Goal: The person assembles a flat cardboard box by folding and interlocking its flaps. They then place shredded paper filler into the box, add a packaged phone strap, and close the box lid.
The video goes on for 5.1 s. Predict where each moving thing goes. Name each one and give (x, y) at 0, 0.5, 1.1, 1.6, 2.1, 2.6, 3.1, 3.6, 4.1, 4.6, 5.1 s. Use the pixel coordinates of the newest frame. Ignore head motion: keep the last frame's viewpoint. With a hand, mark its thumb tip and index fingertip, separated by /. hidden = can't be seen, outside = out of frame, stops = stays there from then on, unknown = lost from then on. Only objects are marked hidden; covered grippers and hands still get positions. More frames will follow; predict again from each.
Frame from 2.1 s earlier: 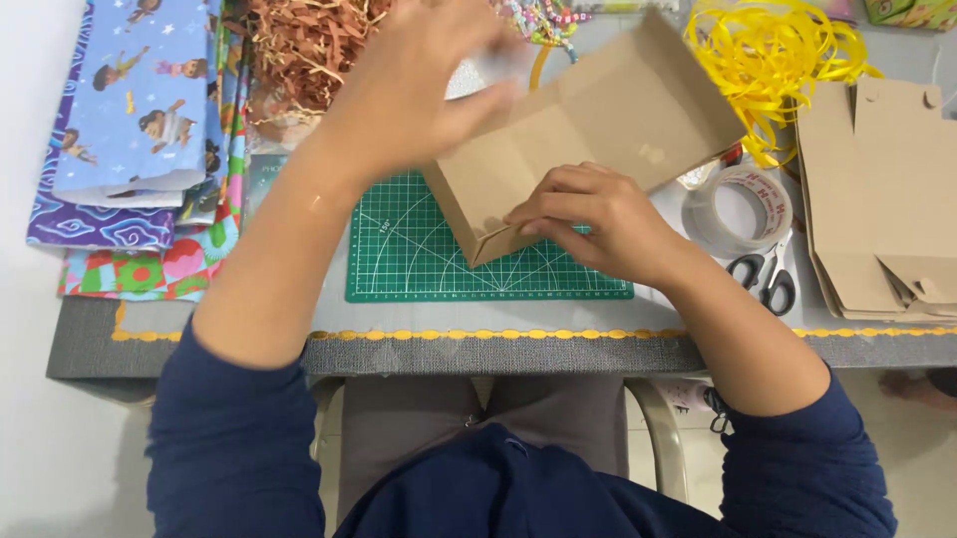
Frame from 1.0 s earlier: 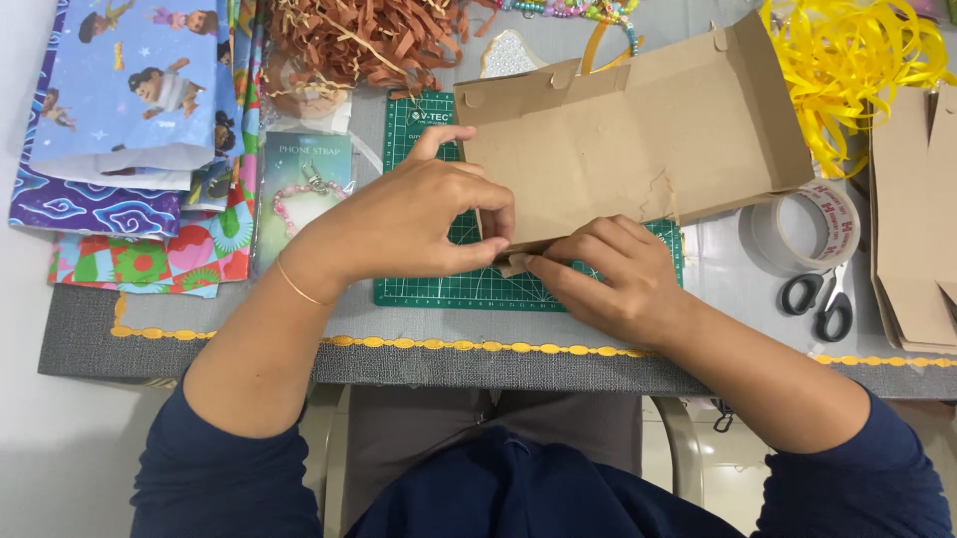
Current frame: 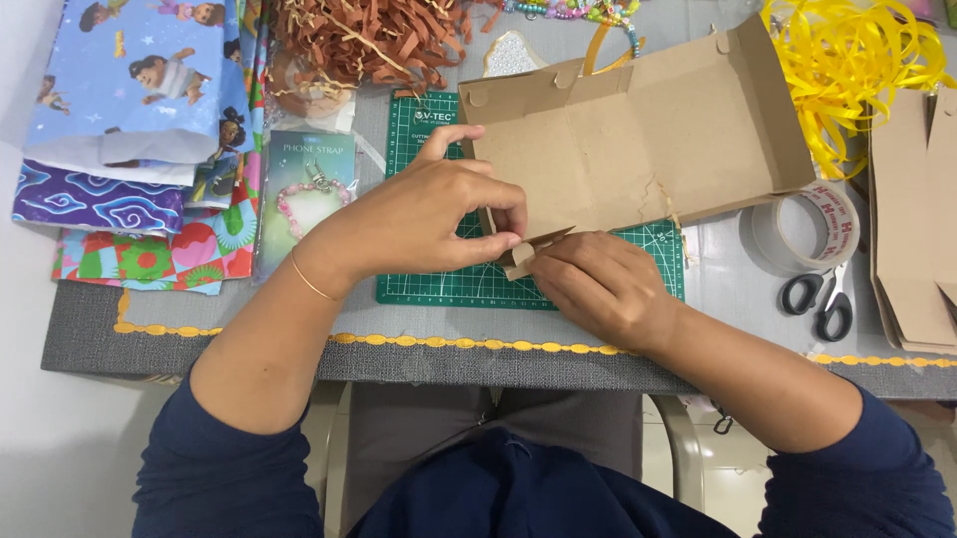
brown cardboard box: (631, 145) (630, 144) (617, 168) (584, 177) (575, 184) (583, 177) (560, 193) (561, 195) (566, 195) (561, 195) (538, 195)
left hand: (520, 242)/(506, 249) (521, 248)/(509, 253) (493, 272)/(473, 265) (518, 289)/(506, 263) (505, 259)/(504, 274) (543, 273)/(552, 265) (545, 283)/(537, 299) (543, 282)/(535, 306) (539, 280)/(532, 316) (539, 282)/(535, 314) (543, 289)/(533, 287)
right hand: (532, 263)/(537, 263) (529, 252)/(533, 252) (584, 258)/(586, 228) (636, 255)/(625, 235) unknown

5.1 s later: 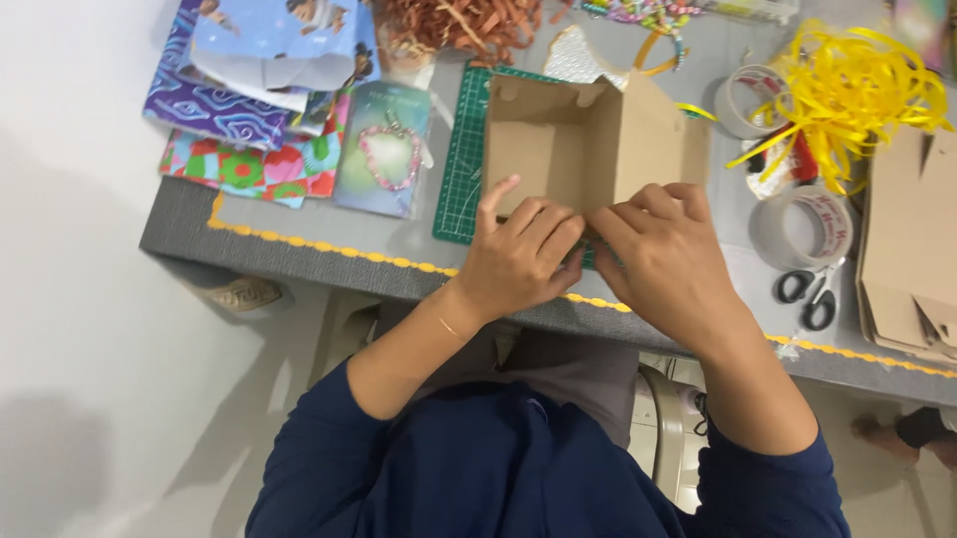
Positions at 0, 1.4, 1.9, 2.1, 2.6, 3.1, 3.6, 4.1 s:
brown cardboard box: (591, 157) (624, 161) (622, 158) (604, 160) (600, 157) (594, 175) (598, 173) (605, 171)
left hand: (583, 235)/(575, 232) (531, 273)/(558, 251) (544, 203)/(574, 195) (550, 201)/(550, 199) (547, 194)/(542, 193) (584, 236)/(585, 239) (599, 244)/(590, 241) (598, 247)/(598, 244)
right hand: (595, 241)/(607, 240) (734, 187)/(697, 152) (600, 248)/(600, 235) (621, 265)/(615, 259) (645, 269)/(633, 276) (600, 269)/(591, 266) (600, 264)/(594, 281) (611, 249)/(606, 266)

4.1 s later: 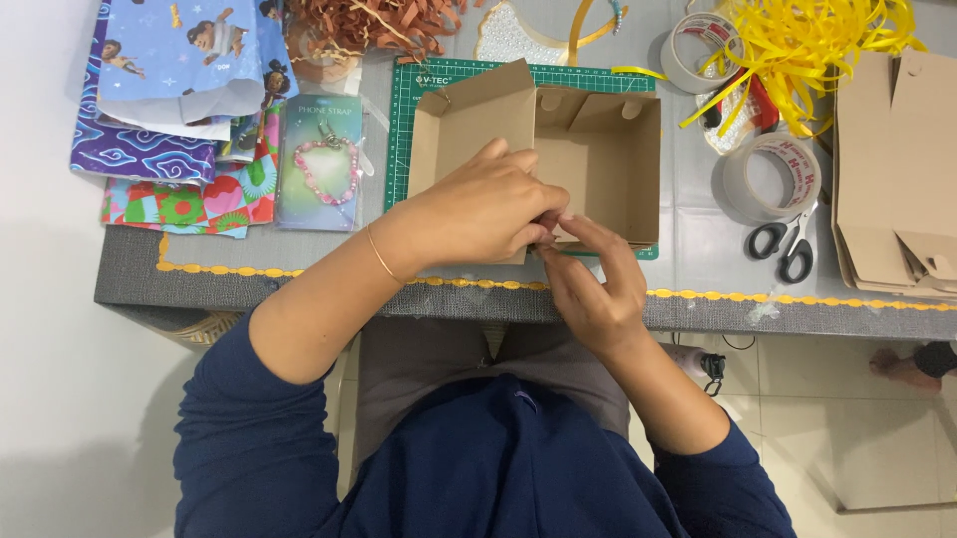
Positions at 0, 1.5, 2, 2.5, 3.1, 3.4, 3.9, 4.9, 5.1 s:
brown cardboard box: (535, 157) (545, 172) (539, 177) (545, 174) (546, 176) (536, 184) (533, 194) (595, 181) (598, 178)
left hand: (544, 234)/(544, 232) (473, 301)/(474, 281) (461, 287)/(457, 282) (480, 285)/(473, 281) (484, 293)/(479, 288) (485, 311)/(484, 315) (506, 349)/(524, 348) (583, 312)/(591, 312) (594, 316)/(594, 321)
right hand: (551, 237)/(549, 255) (491, 281)/(481, 289) (502, 283)/(495, 292) (501, 296)/(493, 305) (492, 286)/(488, 297) (500, 300)/(497, 312) (528, 318)/(517, 328) (615, 329)/(613, 318) (627, 302)/(631, 310)

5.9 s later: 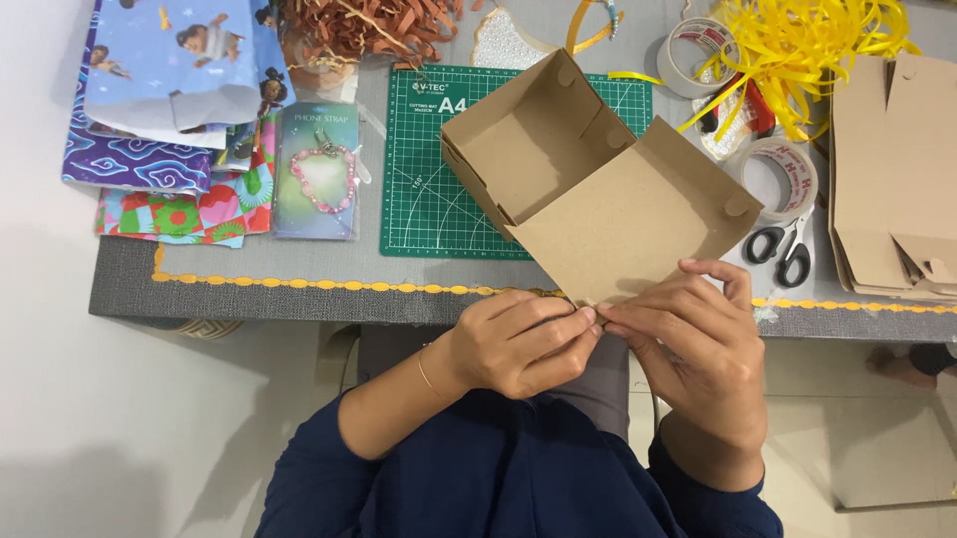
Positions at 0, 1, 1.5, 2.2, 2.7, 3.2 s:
brown cardboard box: (595, 179) (594, 158) (592, 153) (585, 149) (552, 131) (555, 139)
left hand: (596, 323)/(590, 339) (537, 369)/(528, 366) (473, 301)/(461, 291) (380, 122)/(358, 83) (479, 32)/(469, 22) (515, 93)/(502, 78)
right hand: (609, 316)/(604, 316) (638, 276)/(647, 285) (647, 261)/(651, 268) (736, 223)/(700, 226) (712, 59)/(716, 19) (645, 90)/(635, 54)

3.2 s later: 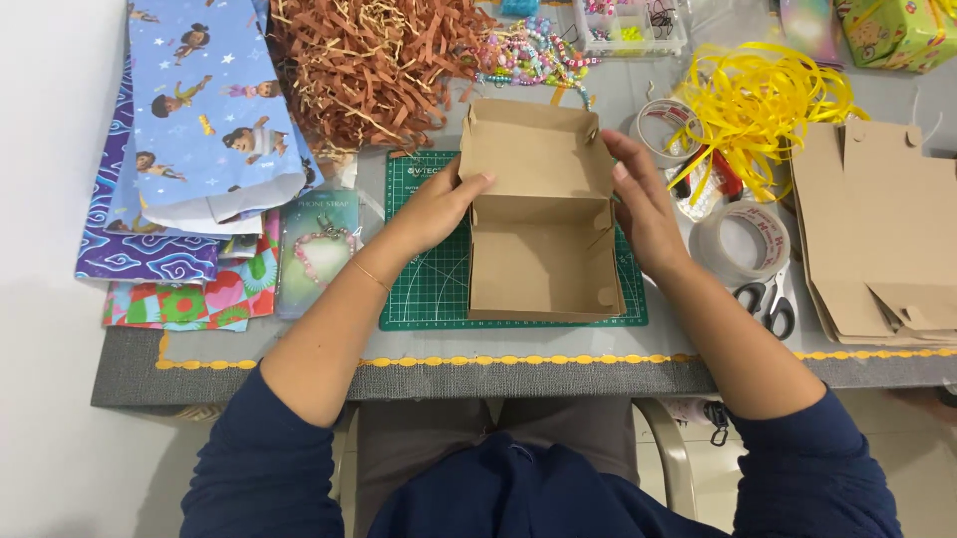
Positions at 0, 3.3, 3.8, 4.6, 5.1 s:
handful of shredded paper: hidden hidden (573, 55) (524, 249) (530, 262)
pile of brown shredded paper: (374, 67) (352, 35) (360, 41) (347, 66) (350, 61)
left hand: (502, 174)/(489, 158) (373, 111)/(338, 87) (361, 131)/(351, 82) (420, 233)/(445, 111) (424, 161)/(445, 153)

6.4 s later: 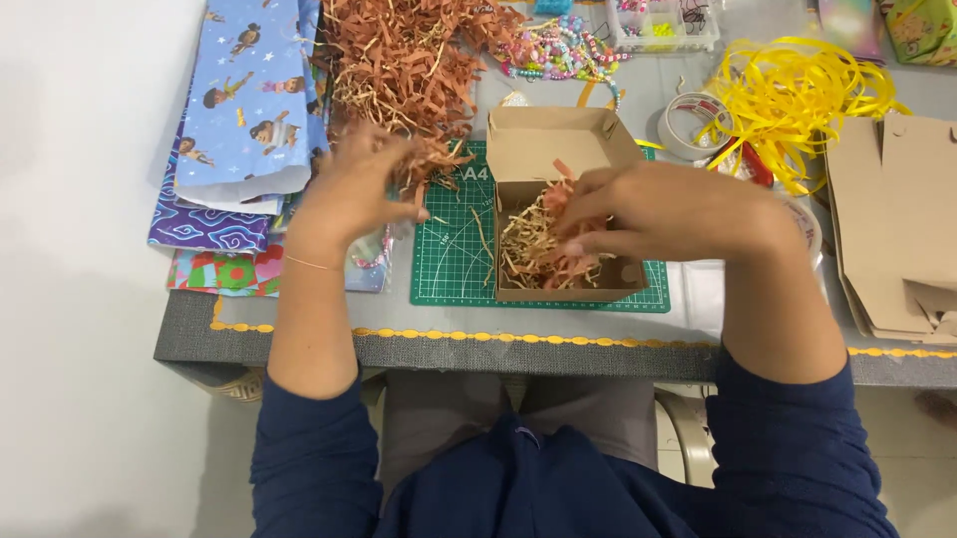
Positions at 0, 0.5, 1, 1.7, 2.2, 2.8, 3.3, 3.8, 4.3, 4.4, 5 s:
handful of shredded paper: (553, 242) (545, 256) (569, 244) (573, 247) (574, 255) (560, 243) (554, 252) (561, 242) (600, 248) stops
pile of brown shredded paper: (407, 72) (413, 45) (420, 57) (435, 83) stops
packaged phone strap: (369, 262) (369, 262) (369, 262) (369, 262) (369, 262) (369, 262) (365, 238) (363, 235) (459, 154) (485, 160) (582, 219)
left hand: (428, 216)/(424, 148) (432, 95)/(449, 82) unknown
right hand: (567, 252)/(559, 250) (582, 242)/(542, 232) (616, 203)/(594, 213) (603, 233)/(577, 218) (586, 241)/(560, 239) (596, 206)/(574, 203) (558, 220)/(532, 210) (618, 203)/(601, 217) (563, 183)/(516, 124) (582, 183)/(520, 131) (634, 175)/(618, 171)

